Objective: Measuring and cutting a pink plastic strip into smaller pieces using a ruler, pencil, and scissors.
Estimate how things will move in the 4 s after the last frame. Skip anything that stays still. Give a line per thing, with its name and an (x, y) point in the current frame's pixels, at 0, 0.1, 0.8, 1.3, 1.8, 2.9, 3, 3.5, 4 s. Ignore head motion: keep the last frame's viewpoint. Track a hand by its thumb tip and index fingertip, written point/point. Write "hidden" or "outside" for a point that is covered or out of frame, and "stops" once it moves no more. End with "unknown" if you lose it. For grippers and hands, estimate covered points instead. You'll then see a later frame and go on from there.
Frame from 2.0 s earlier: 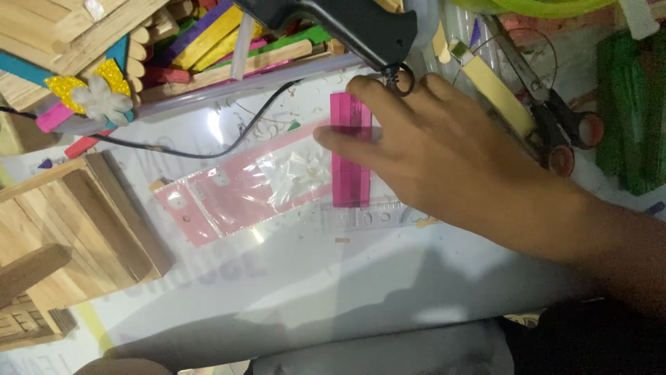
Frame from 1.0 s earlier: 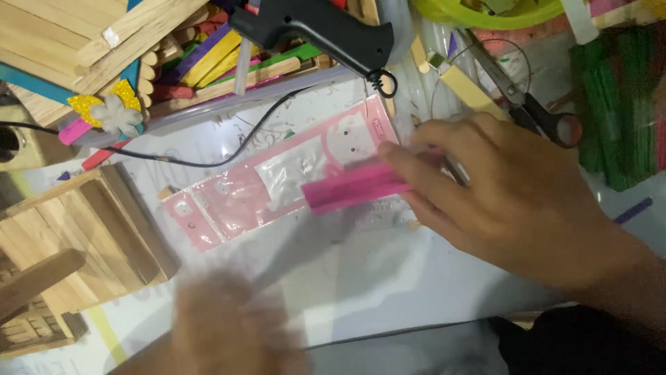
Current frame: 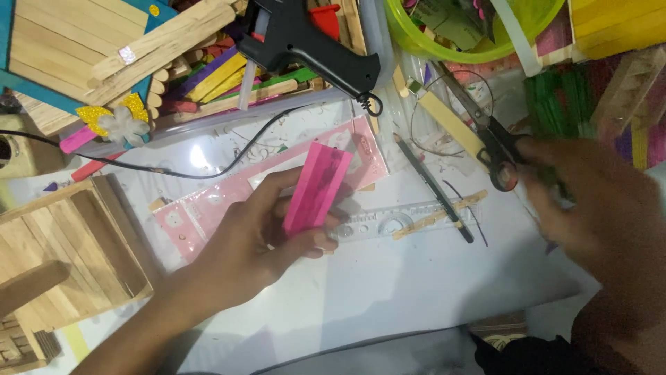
long pink strip: (317, 190) (318, 191) (328, 190) (304, 171) (300, 133) (336, 169) stops
black-handled scissors: (488, 130) (487, 130) (515, 178) (420, 217) (415, 192) (377, 213) (377, 214) (372, 214) (369, 210)
left hand: (329, 240)/(327, 169) (332, 244)/(326, 169) (322, 213)/(331, 208) (292, 195)/(311, 171) (284, 164)/(308, 139) (323, 191)/(337, 192) (323, 193)/(337, 193) (322, 196)/(341, 194) (324, 194)/(342, 197)
right hand: (520, 176)/(523, 143) (510, 176)/(512, 137) (539, 219)/(538, 162) (428, 285)/(400, 203) (419, 267)/(367, 161) (395, 299)/(362, 219) (396, 300)/(361, 216) (397, 300)/(370, 229) (398, 296)/(363, 222)

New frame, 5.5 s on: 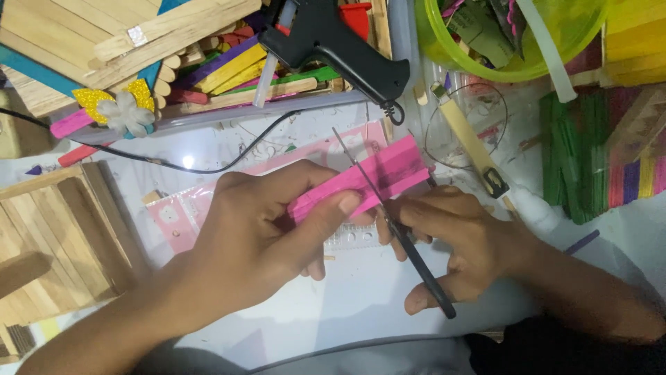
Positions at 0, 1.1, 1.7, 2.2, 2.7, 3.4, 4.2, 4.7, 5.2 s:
right hand: (411, 313)/(370, 230) (414, 310)/(381, 240) (409, 311)/(364, 225) (410, 308)/(382, 238) (408, 306)/(382, 233) (406, 306)/(368, 228) (402, 306)/(384, 241) stops

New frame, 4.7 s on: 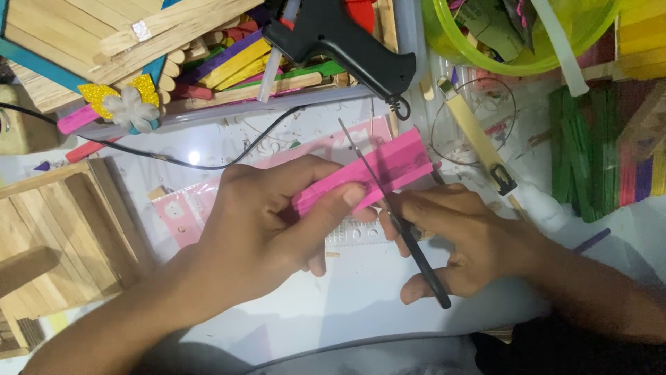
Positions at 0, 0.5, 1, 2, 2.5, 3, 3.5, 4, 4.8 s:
left hand: (355, 194)/(365, 207) (353, 195)/(364, 205) (352, 196)/(364, 206) (351, 196)/(366, 200) (352, 196)/(366, 201) (355, 197)/(360, 209) (354, 198)/(360, 212) (355, 199)/(363, 206) (352, 196)/(355, 217)

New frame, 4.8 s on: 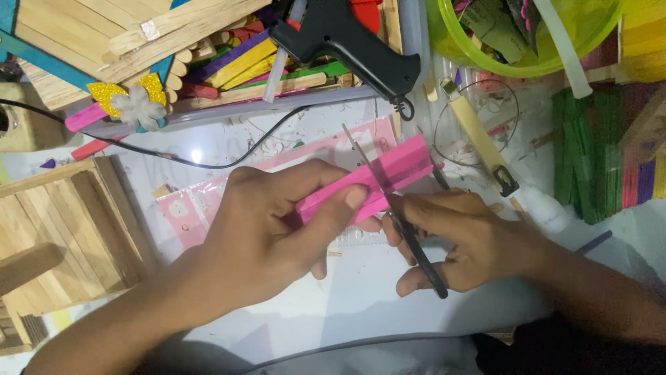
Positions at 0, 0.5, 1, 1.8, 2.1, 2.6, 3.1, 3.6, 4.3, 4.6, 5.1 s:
long pink strip: (365, 182) (364, 185) (365, 182) (368, 190) (367, 189) (366, 190) (367, 192) (366, 194) (366, 200) stops
left hand: (356, 195)/(358, 216) (355, 197)/(371, 211) (356, 195)/(361, 214) (360, 202)/(368, 217) (361, 200)/(367, 216) (360, 200)/(371, 215) (359, 202)/(370, 215) (359, 202)/(372, 216) (362, 201)/(378, 221) stops
right hand: (401, 295)/(390, 237) (402, 304)/(372, 229) (416, 309)/(388, 245) (411, 309)/(386, 243) (408, 306)/(384, 239) (407, 305)/(379, 234) (403, 304)/(385, 239) (401, 300)/(387, 240) (401, 303)/(380, 232) (400, 302)/(373, 215) (396, 297)/(374, 204)

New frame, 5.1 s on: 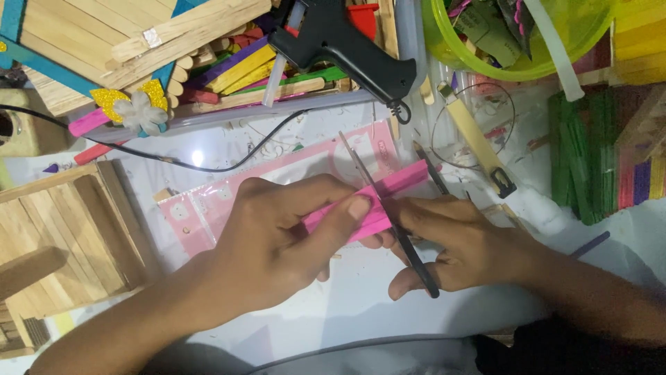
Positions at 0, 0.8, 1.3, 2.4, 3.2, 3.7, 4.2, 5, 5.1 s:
long pink strip: (365, 203) (371, 210) (349, 224) (307, 198) (371, 202) (352, 143) (370, 161) stops
black-handled scissors: (389, 215) (395, 217) (393, 214) (468, 144) (486, 157) (428, 194) (404, 219) (392, 217) (392, 214)
small pink strip piece: hidden hidden (399, 165) (348, 132) stops
left hand: (359, 203)/(375, 226) (366, 210)/(381, 234) (364, 211)/(377, 228) (318, 190)/(290, 169) (374, 210)/(389, 179) (339, 181)/(340, 157) (357, 198)/(357, 157) (358, 200)/(353, 170) (359, 198)/(357, 175)
right hand: (396, 298)/(373, 207) (403, 311)/(385, 237) (393, 296)/(380, 223) (413, 213)/(430, 147) (416, 213)/(436, 174) (397, 265)/(397, 186) (385, 284)/(389, 224) (396, 296)/(376, 225) (399, 297)/(377, 227)

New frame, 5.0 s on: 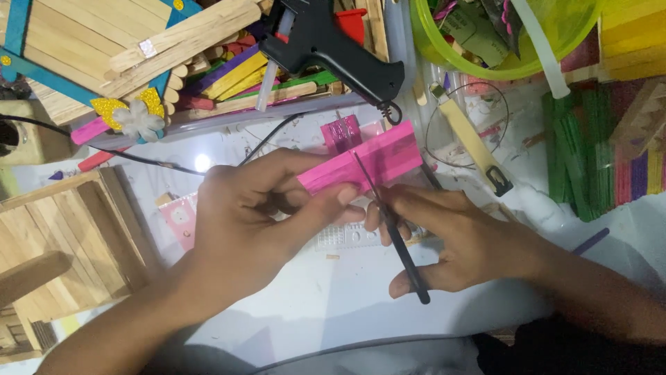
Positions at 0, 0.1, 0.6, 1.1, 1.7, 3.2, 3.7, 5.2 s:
long pink strip: (361, 162) (362, 162) (360, 168) (373, 157) (362, 164) (350, 168) (357, 178) (361, 182)
black-handled scissors: (387, 217) (387, 215) (384, 214) (395, 208) (390, 221) (374, 224) (379, 226) (381, 227)
left hand: (349, 201)/(344, 171) (349, 199)/(348, 176) (349, 199)/(341, 189) (350, 201)/(356, 166) (347, 194)/(350, 205) (336, 194)/(348, 207) (342, 202)/(352, 216) (343, 209)/(347, 223)
right hand: (392, 295)/(371, 226) (394, 296)/(372, 227) (396, 299)/(372, 230) (403, 297)/(375, 226) (403, 304)/(371, 229) (391, 318)/(351, 209) (397, 321)/(357, 209) (395, 314)/(360, 210)

